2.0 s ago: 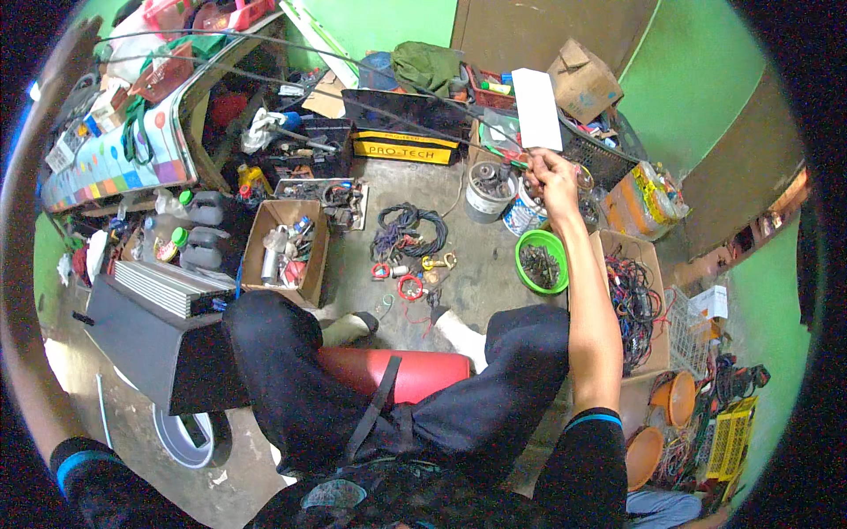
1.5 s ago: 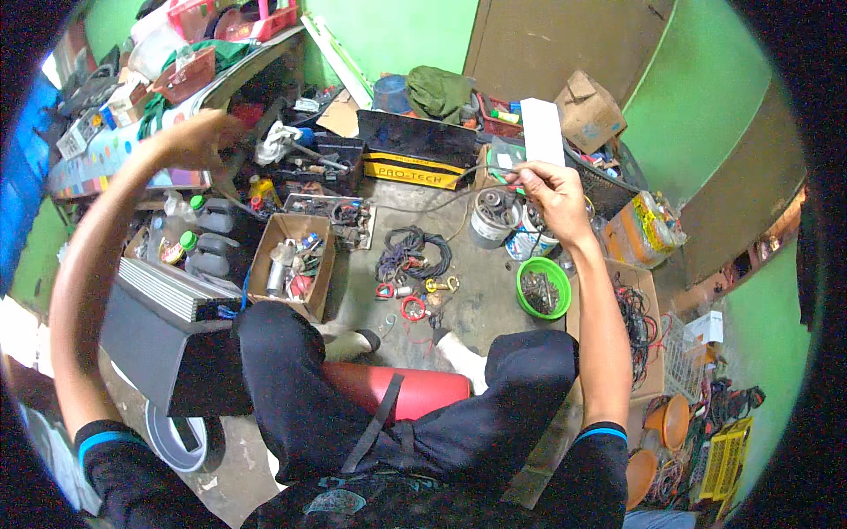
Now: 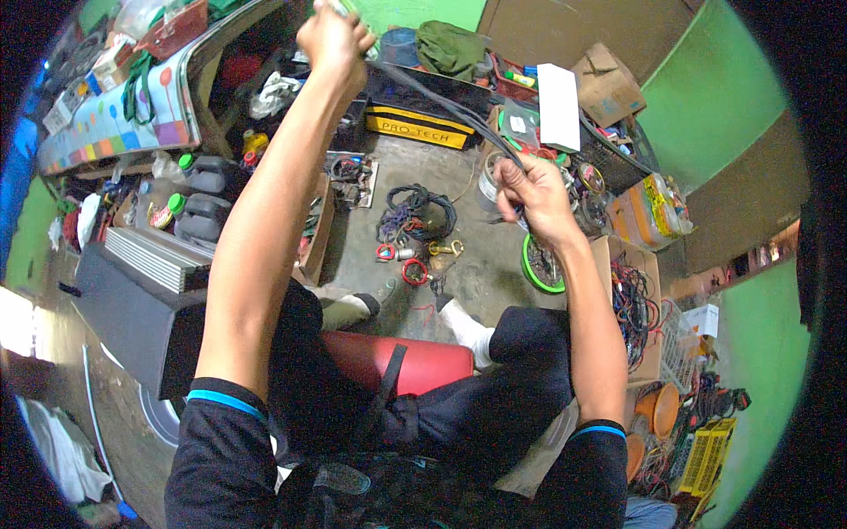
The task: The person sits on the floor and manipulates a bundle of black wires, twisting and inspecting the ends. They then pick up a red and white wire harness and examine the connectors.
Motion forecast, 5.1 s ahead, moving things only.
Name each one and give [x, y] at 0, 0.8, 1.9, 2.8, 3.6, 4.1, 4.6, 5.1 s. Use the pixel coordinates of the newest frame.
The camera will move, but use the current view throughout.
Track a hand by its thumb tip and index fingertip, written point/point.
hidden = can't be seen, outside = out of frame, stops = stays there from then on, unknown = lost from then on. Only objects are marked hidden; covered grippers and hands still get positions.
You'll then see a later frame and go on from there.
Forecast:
red wire harness with white connectors: [410, 225] [410, 225] [410, 225] [411, 228] [455, 200] [479, 198] [436, 215] [429, 214]
purple cord: [392, 222] [392, 222] [392, 222] [389, 210] [405, 236] [399, 237] [416, 217] [422, 231]
small red and black wire loop: [385, 251] [385, 251] [385, 251] hidden [371, 233] [374, 258] [377, 234] [377, 234]
left hand: outside/[346, 8] [325, 130]/[320, 129] [363, 209]/[363, 206] [404, 232]/[406, 213] [400, 243]/[400, 241] [375, 242]/[375, 235] [421, 226]/[422, 201] [419, 226]/[423, 225]
right hand: [501, 164]/[491, 180] [675, 235]/[679, 239] [469, 244]/[467, 238] [413, 236]/[419, 232] [460, 202]/[466, 194] [488, 194]/[490, 190] [450, 207]/[443, 213] [440, 221]/[438, 211]

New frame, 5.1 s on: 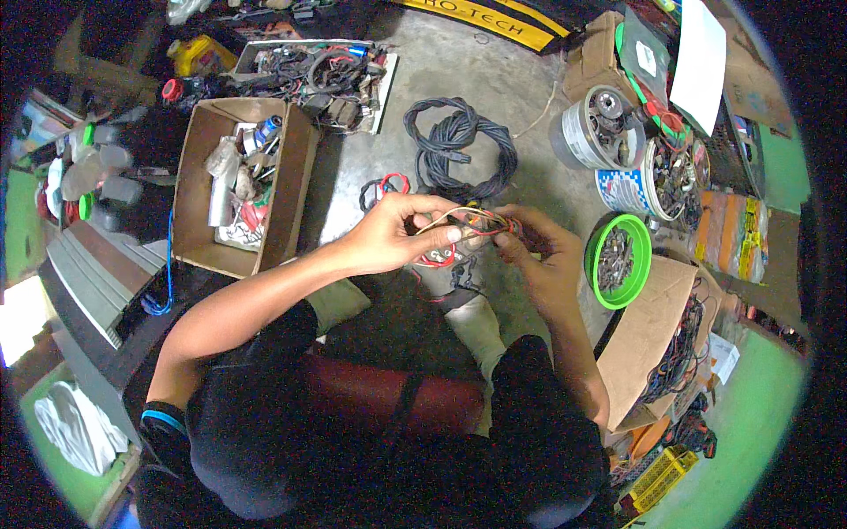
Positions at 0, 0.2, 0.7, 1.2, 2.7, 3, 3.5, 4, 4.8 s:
red wire harness with white connectors: [482, 221] [481, 222] [472, 226] [476, 240] hidden outside outside outside hidden
purple cord: [462, 232] [465, 242] [471, 266] [366, 250] stops
left hand: [458, 241]/[465, 232] [454, 248]/[463, 238] [445, 269]/[449, 270] [407, 248]/[415, 204] unknown
right hand: [499, 239]/[499, 214] [499, 237]/[497, 213] [480, 237]/[482, 216] [504, 283]/[506, 204] unknown

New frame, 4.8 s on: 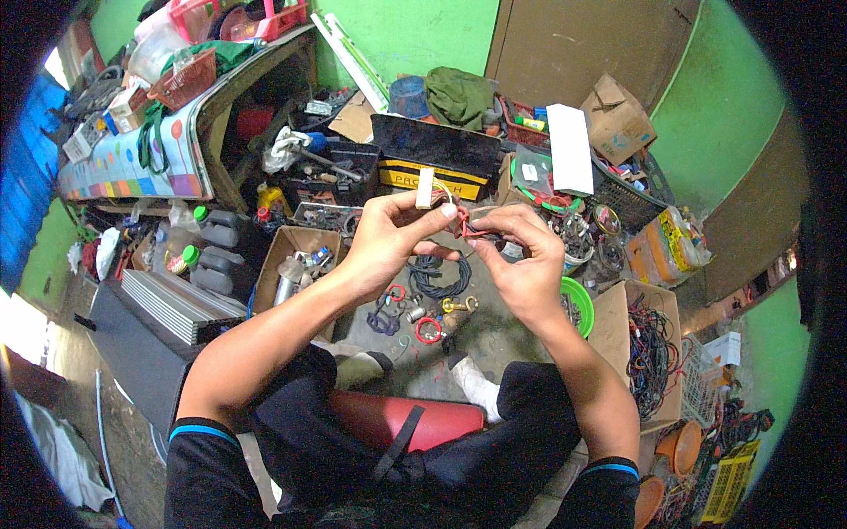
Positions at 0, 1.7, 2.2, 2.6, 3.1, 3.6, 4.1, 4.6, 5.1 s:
red wire harness with white connectors: [459, 220] [461, 217] [465, 228] [469, 233] [468, 231] [472, 223] [471, 222] [471, 212] [476, 231]
left hand: [449, 210]/[460, 207] [451, 235]/[452, 205] [451, 242]/[454, 211] [453, 246]/[455, 221] [451, 247]/[466, 192] [453, 240]/[452, 220] [446, 236]/[445, 223] [452, 216]/[456, 207] [447, 211]/[465, 212]
right hand: [478, 242]/[480, 224] [483, 232]/[488, 208] [474, 242]/[476, 218] [486, 245]/[491, 230] [480, 245]/[490, 215] [476, 242]/[486, 211] [475, 252]/[477, 209] [508, 216]/[508, 197] [521, 214]/[508, 207]

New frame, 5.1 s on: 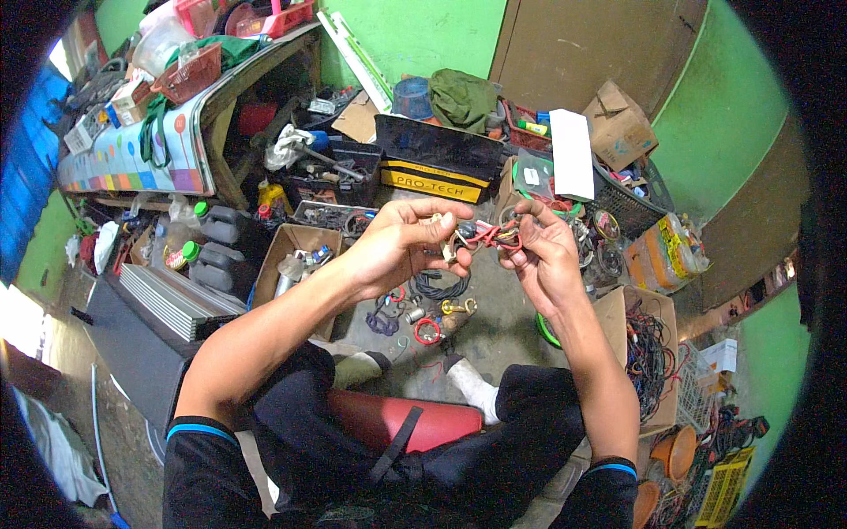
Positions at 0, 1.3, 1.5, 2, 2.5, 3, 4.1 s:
red wire harness with white connectors: [482, 234] [469, 240] [472, 235] [469, 243] [472, 253] [479, 233] [475, 227]
left hand: [454, 213]/[471, 214] [463, 247]/[462, 238] [465, 252]/[464, 235] [470, 255]/[470, 247] [451, 223]/[462, 239] [462, 234]/[452, 245] [444, 219]/[444, 237]
right hand: [526, 217]/[513, 211] [493, 236]/[495, 233] [500, 226]/[495, 229] [488, 236]/[489, 229] [491, 240]/[475, 229] [499, 224]/[479, 221] [519, 254]/[507, 244]

